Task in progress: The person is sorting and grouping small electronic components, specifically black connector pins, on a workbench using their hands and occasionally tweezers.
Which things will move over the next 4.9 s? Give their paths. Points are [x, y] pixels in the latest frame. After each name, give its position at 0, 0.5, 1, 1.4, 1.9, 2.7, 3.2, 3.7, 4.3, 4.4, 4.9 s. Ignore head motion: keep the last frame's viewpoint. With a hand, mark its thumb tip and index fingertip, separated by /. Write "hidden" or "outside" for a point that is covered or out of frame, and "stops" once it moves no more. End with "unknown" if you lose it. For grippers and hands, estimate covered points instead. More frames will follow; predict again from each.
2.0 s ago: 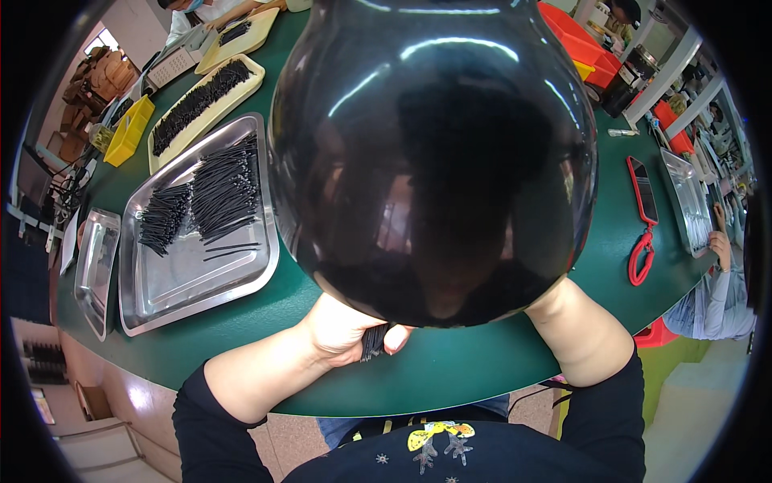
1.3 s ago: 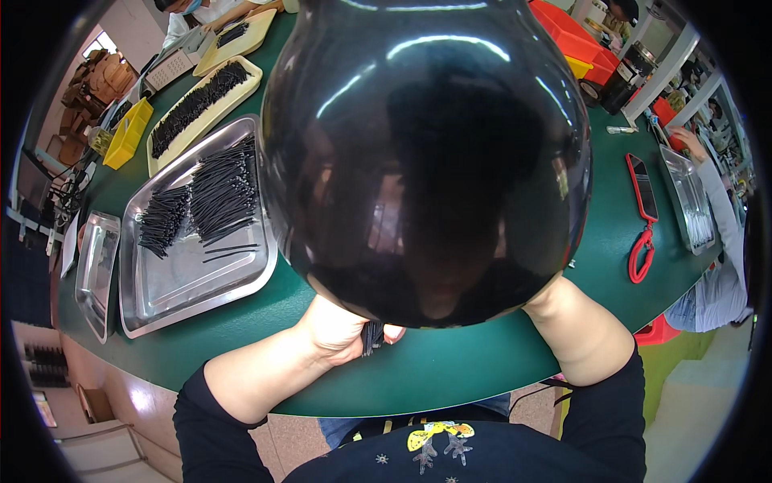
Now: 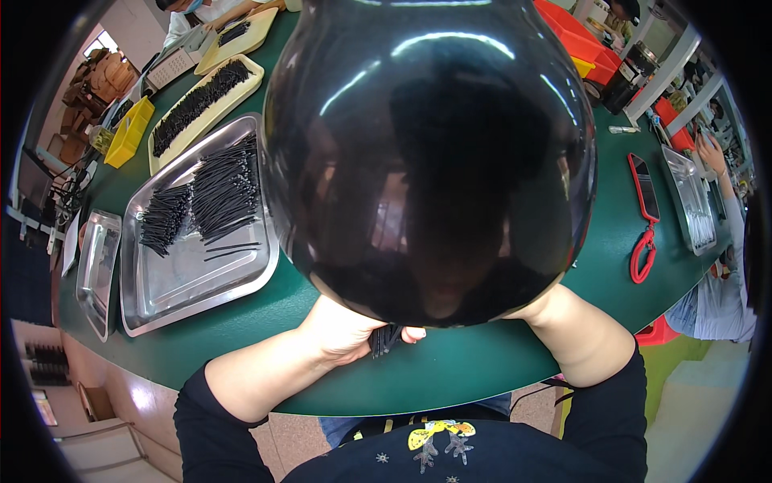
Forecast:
left hand: [409, 312]/[422, 285] [407, 311]/[422, 289] [414, 292]/[426, 294] [400, 292]/[406, 297] [403, 317]/[420, 292] [414, 286]/[422, 299] [408, 289]/[411, 301] [406, 290]/[414, 297] [420, 301]/[419, 296] [417, 290]/[422, 298] [407, 291]/[415, 301]
right hand: [452, 286]/[422, 264] [452, 268]/[424, 257] [447, 271]/[437, 278] [461, 239]/[450, 231] [446, 279]/[432, 269] [465, 254]/[451, 239] [464, 256]/[461, 245] [463, 262]/[472, 259] [463, 261]/[462, 257] [460, 255]/[456, 246] [464, 246]/[440, 228]

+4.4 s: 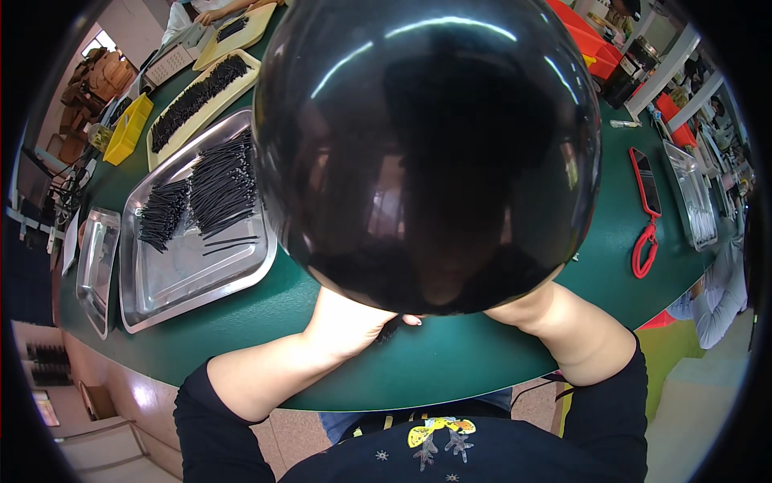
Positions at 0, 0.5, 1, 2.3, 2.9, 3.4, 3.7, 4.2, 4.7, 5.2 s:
left hand: [416, 283]/[420, 291] [405, 284]/[414, 294] [406, 290]/[416, 292] [407, 294]/[416, 281] [403, 296]/[420, 271] [415, 279]/[420, 288] [407, 289]/[424, 269] [409, 289]/[426, 293] [399, 274]/[408, 290] [399, 273]/[412, 284]
right hand: [458, 246]/[455, 237] [463, 238]/[438, 220] [459, 240]/[440, 240] [475, 217]/[474, 235] [441, 245]/[428, 259] [466, 224]/[461, 239] [461, 229]/[448, 242] [418, 260]/[410, 253] [462, 218]/[452, 245] [461, 217]/[457, 252]

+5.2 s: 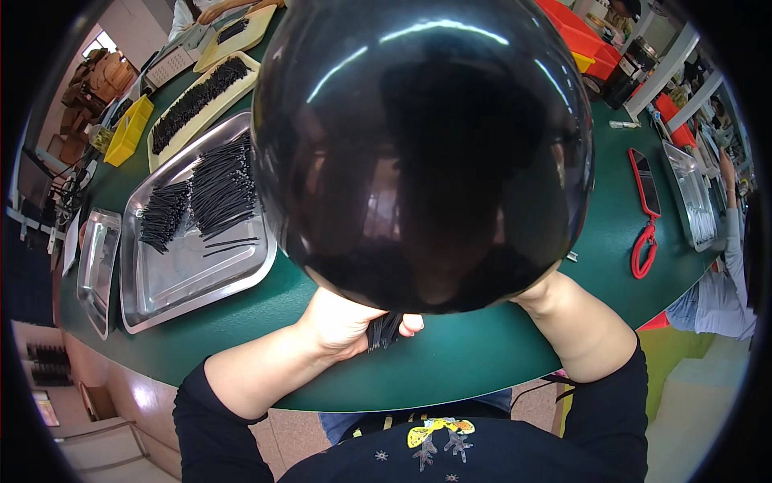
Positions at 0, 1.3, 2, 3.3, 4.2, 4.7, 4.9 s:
right hand: [461, 219]/[456, 253] [459, 242]/[451, 249] [461, 230]/[442, 235] [440, 244]/[436, 260] [458, 216]/[451, 247] [454, 243]/[445, 239] [454, 241]/[445, 222]

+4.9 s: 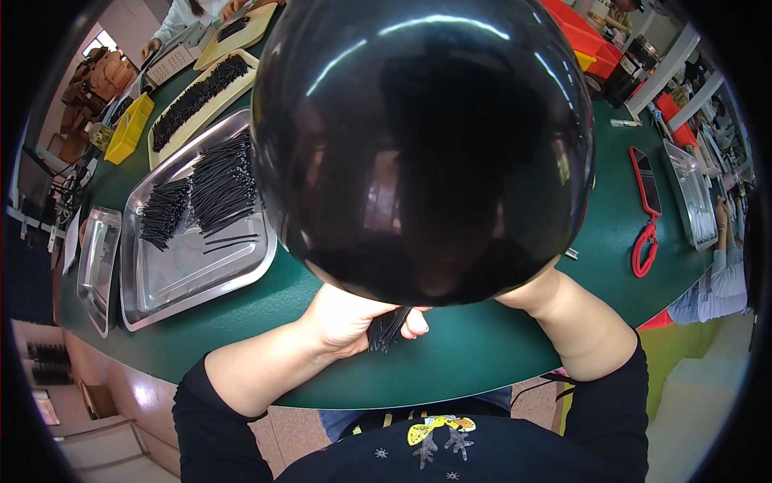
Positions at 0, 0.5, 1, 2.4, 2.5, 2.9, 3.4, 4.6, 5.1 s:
bundle of black connector wires: [386, 327] [385, 325] [386, 325] [407, 311] [398, 308] [368, 280] [382, 326] hidden [376, 320]
left hand: [406, 280]/[409, 283] [408, 279]/[411, 282] [405, 289]/[423, 278] [426, 321]/[435, 317] [425, 316]/[435, 315] [415, 282]/[423, 282] [412, 287]/[419, 285] [393, 283]/[396, 280] [399, 272]/[408, 266]
right hand: [453, 237]/[444, 218] [456, 231]/[449, 228] [441, 264]/[427, 252] [483, 100]/[485, 86] [477, 93]/[475, 76] [453, 216]/[439, 208] [463, 234]/[460, 221] [458, 238]/[453, 229] [451, 241]/[451, 231]

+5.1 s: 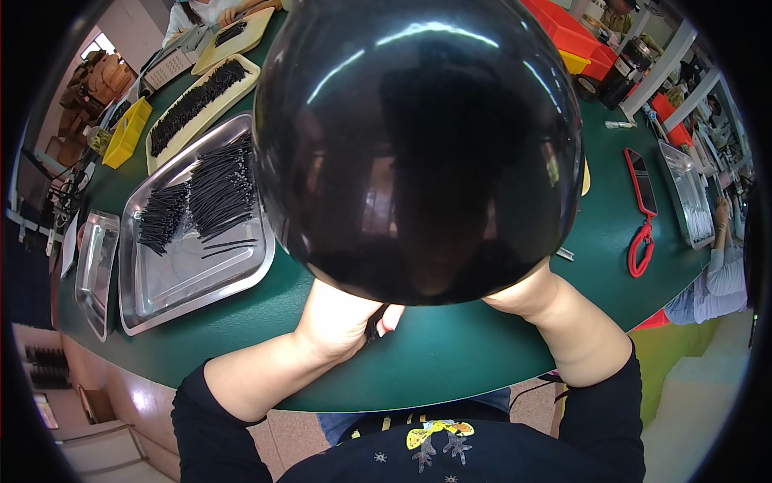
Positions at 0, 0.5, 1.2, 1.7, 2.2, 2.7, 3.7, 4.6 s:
left hand: [396, 276]/[405, 270] [391, 271]/[402, 281] [390, 258]/[407, 270] [390, 256]/[405, 269] [396, 266]/[400, 286] [404, 270]/[404, 287] [405, 271]/[404, 286] [405, 291]/[421, 286]
right hand: [447, 245]/[447, 234] [457, 247]/[451, 235] [455, 248]/[449, 232] [456, 242]/[450, 230] [451, 242]/[445, 231] [444, 248]/[441, 232] [451, 244]/[442, 236] [429, 284]/[420, 253]

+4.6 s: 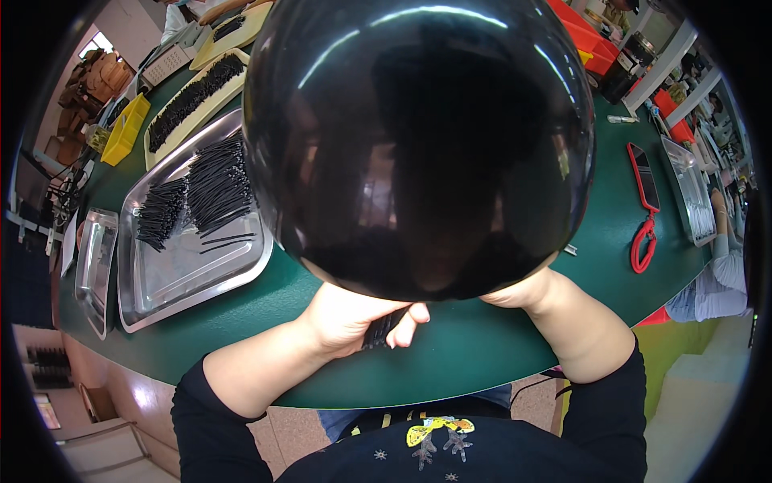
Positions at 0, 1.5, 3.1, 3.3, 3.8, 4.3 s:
left hand: [408, 285]/[424, 281] [410, 272]/[431, 273] [410, 278]/[426, 279] [414, 284]/[431, 289] [403, 268]/[412, 280] [395, 278]/[410, 289]
right hand: [433, 279]/[423, 246] [444, 238]/[428, 244] [446, 228]/[423, 252] [456, 205]/[436, 227] [456, 216]/[444, 225] [433, 250]/[420, 240]

